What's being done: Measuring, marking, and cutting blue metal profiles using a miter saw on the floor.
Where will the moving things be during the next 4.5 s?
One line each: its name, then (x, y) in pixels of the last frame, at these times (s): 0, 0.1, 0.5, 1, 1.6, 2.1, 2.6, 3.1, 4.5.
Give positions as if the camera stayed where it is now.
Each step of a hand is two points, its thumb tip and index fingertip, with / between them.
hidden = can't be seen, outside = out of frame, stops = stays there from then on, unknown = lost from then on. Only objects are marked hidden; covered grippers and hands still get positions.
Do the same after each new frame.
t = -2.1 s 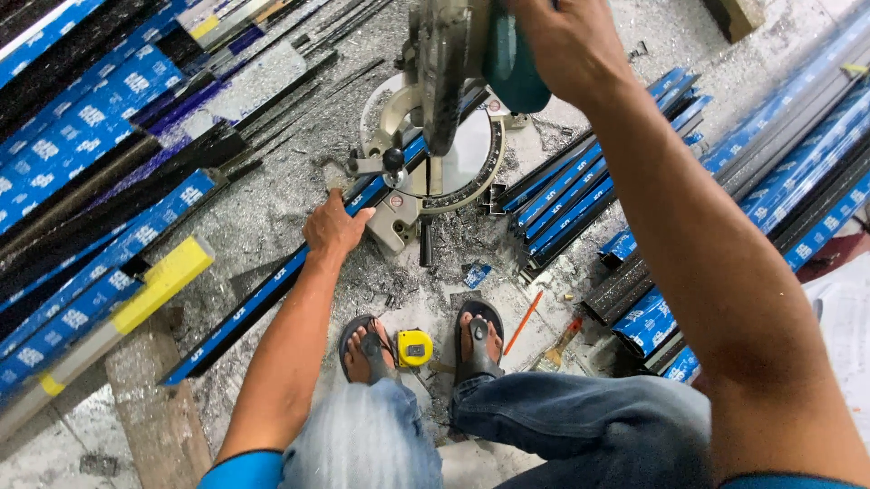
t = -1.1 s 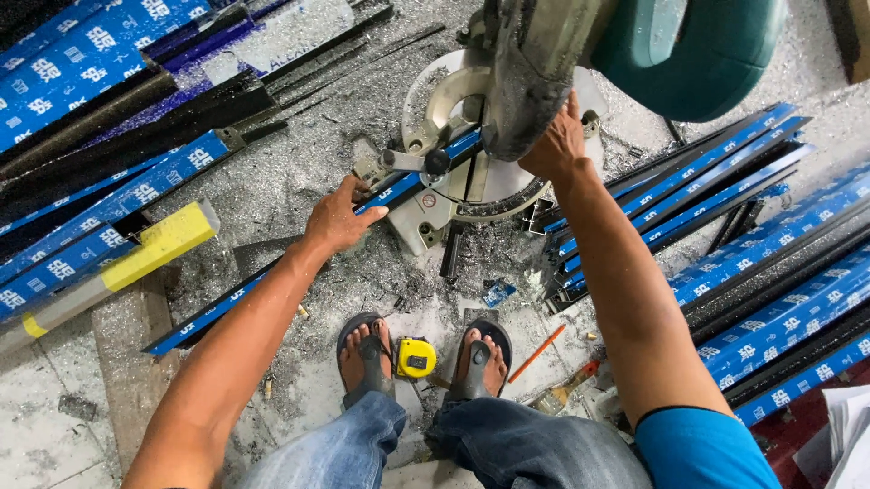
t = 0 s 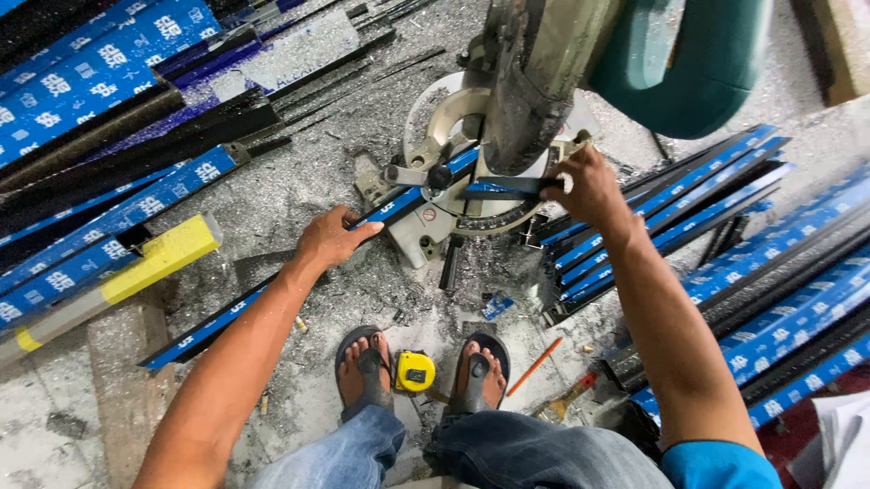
long blue and black metal profile: (310, 254) (311, 252) (302, 259) (304, 256) (322, 250) (343, 236) (343, 238) (331, 247) (333, 246)
short blue and black profile offcut: (514, 187) (525, 192) (775, 156) hidden hidden hidden hidden hidden hidden
miter saw with teal handle: (533, 88) (533, 88) (533, 88) (533, 88) (533, 88) (533, 88) (533, 88) (513, 122) (453, 134)
left hand: (379, 227)/(353, 227) (378, 225)/(352, 226) (375, 223)/(348, 225) (376, 226)/(344, 216) (365, 230)/(341, 243) (408, 201)/(364, 194) (402, 217)/(367, 203) (409, 210)/(371, 187) (408, 209)/(372, 187)
right hand: (543, 189)/(549, 177) (552, 212)/(559, 201) (824, 148)/(823, 152) (851, 59)/(833, 63) (416, 197)/(430, 185) (429, 259)/(414, 258) (644, 211)/(666, 196) (661, 75)/(703, 48) (526, 222)/(575, 176)

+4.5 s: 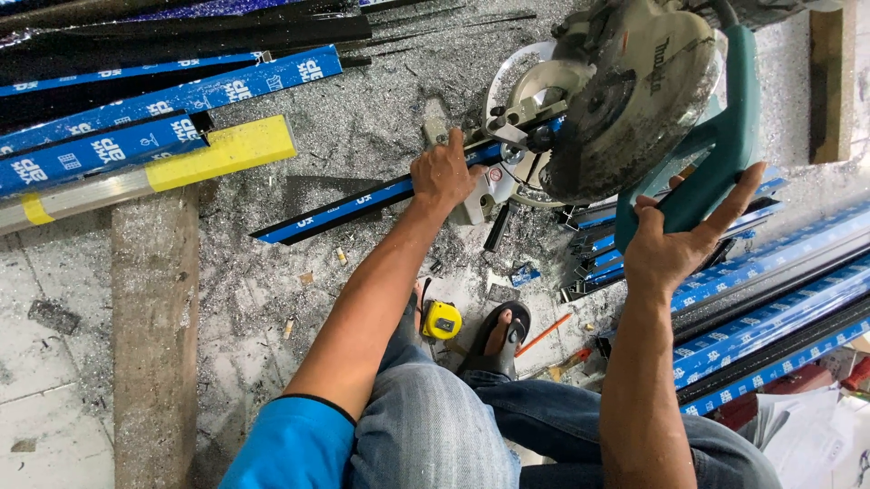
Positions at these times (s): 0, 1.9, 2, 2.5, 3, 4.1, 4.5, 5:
miter saw with teal handle: (628, 109) (667, 112) (667, 112) (667, 112) (667, 112) (658, 101) (658, 105) (621, 105)
right hand: (652, 205)/(761, 173) (700, 83)/(695, 56) (573, 158)/(545, 129) (547, 155)/(538, 134) (529, 150)/(544, 144) (828, 78)/outside (712, 183)/(849, 124) (651, 201)/(747, 174)

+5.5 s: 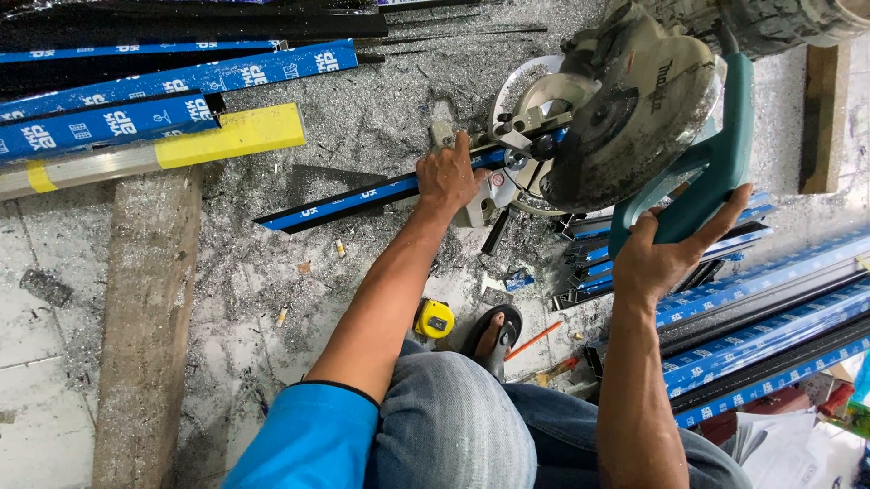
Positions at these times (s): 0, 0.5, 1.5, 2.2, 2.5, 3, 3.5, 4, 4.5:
miter saw with teal handle: (632, 115) (632, 115) (633, 116) (627, 118) (625, 120) (624, 125) (627, 128) (618, 131) (687, 125)
right hand: (650, 219)/(749, 191) (652, 217)/(748, 194) (650, 221)/(742, 198) (640, 223)/(728, 206) (632, 221)/(718, 206) (618, 218)/(702, 201) (618, 215)/(703, 195) (597, 208)/(678, 184) (738, 173)/outside

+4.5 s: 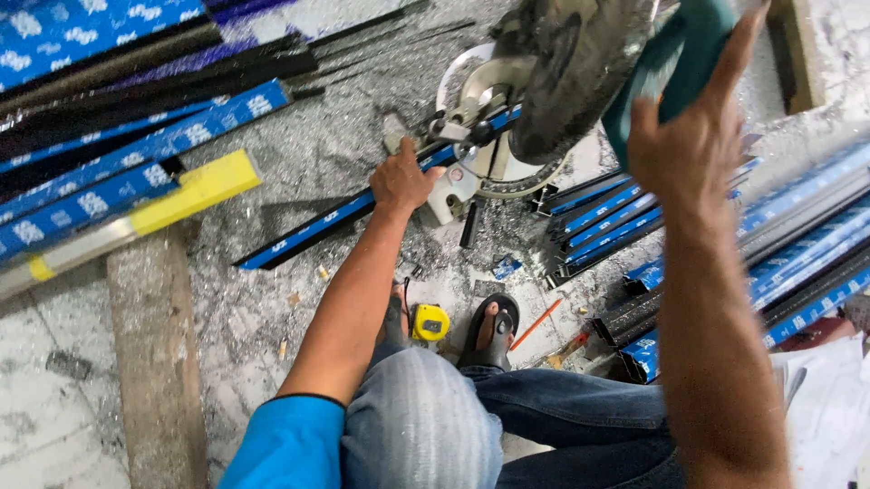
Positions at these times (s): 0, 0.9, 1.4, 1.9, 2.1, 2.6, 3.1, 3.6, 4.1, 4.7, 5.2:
long blue and black metal profile: (370, 196) (373, 186) (371, 189) (371, 194) (374, 188) (385, 189) (422, 238) (405, 239) stops
miter saw with teal handle: (578, 75) (518, 144) stops
yellow and blue tape measure: (430, 323) (430, 323) (430, 323) (430, 323) (430, 323) (430, 323) (428, 321) (460, 317) (498, 282) (610, 214) (609, 207)
left hand: (442, 166)/(406, 138) (434, 163)/(409, 150) (431, 164)/(395, 166) (431, 168)/(396, 164) (431, 170)/(402, 169) (434, 176)/(413, 186) (442, 247)/(422, 228) (441, 285)/(442, 272) (426, 314)/(416, 305) (229, 284)/(226, 283) (235, 285)/(231, 284)
right hand: (645, 108)/(760, 18) (542, 131)/(544, 97) (681, 196)/(689, 189) (791, 76)/(774, 87) (558, 183)/(556, 158) (470, 178)/(475, 177) (449, 341)/(428, 308) (474, 326)/(455, 296) (498, 267)/(491, 247) (593, 203)/(594, 199) (589, 204)/(591, 197)

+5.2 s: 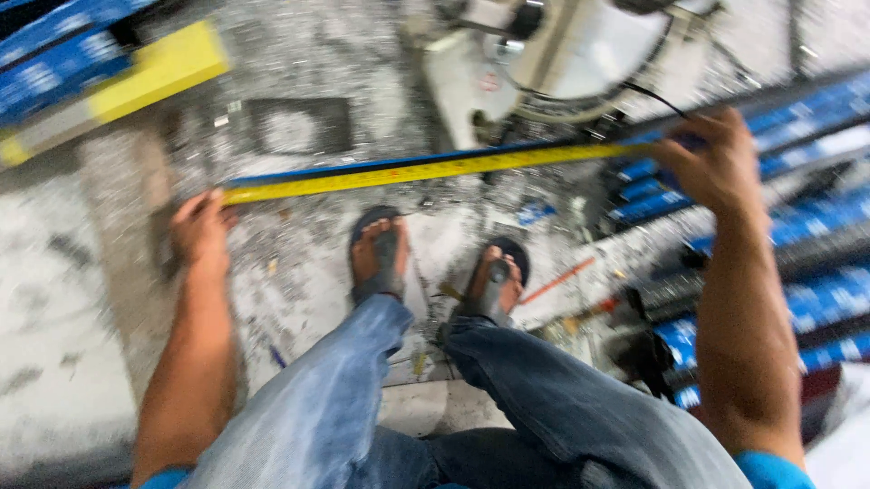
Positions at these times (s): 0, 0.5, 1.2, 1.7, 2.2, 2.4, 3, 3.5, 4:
yellow and blue tape measure: (687, 152) (677, 159) (677, 160) (674, 161) stops

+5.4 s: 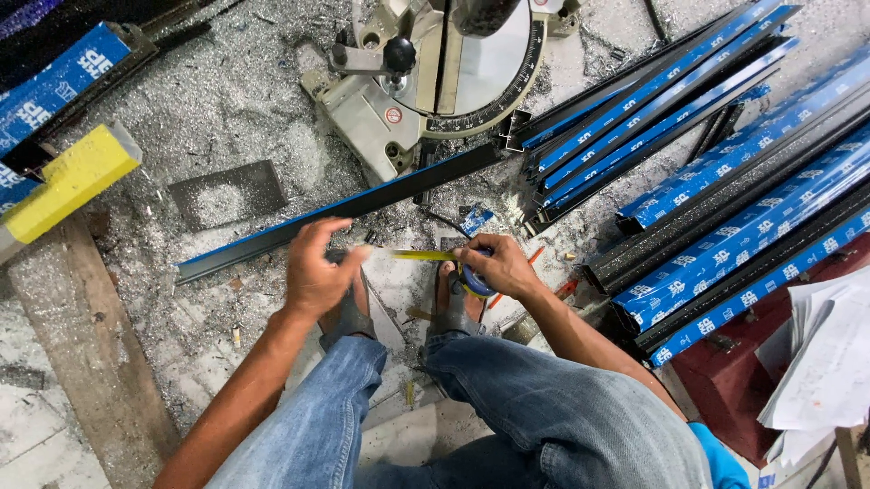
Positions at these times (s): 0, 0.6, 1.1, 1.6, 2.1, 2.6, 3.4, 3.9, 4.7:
long blue and black metal profile: (340, 212) (316, 194) (295, 166) (302, 160) (316, 162) (319, 161) (315, 157) (309, 157) (304, 153)
miter saw with teal handle: (455, 54) (455, 54) (455, 54) outside outside outside outside outside outside
yellow and blue tape measure: (477, 272) (508, 255) stops
left hand: (364, 246)/(344, 220) (347, 167)/(333, 194) (356, 128)/(300, 92) (367, 106)/(308, 77) (367, 103)/(308, 76) (368, 104)/(310, 77) (366, 103)/(307, 71) (365, 99)/(308, 74) (358, 98)/(303, 75)
right hand: (460, 255)/(464, 258) (504, 257)/(511, 237) outside outside (504, 84)/outside (491, 87)/(548, 10) (557, 19)/outside unknown

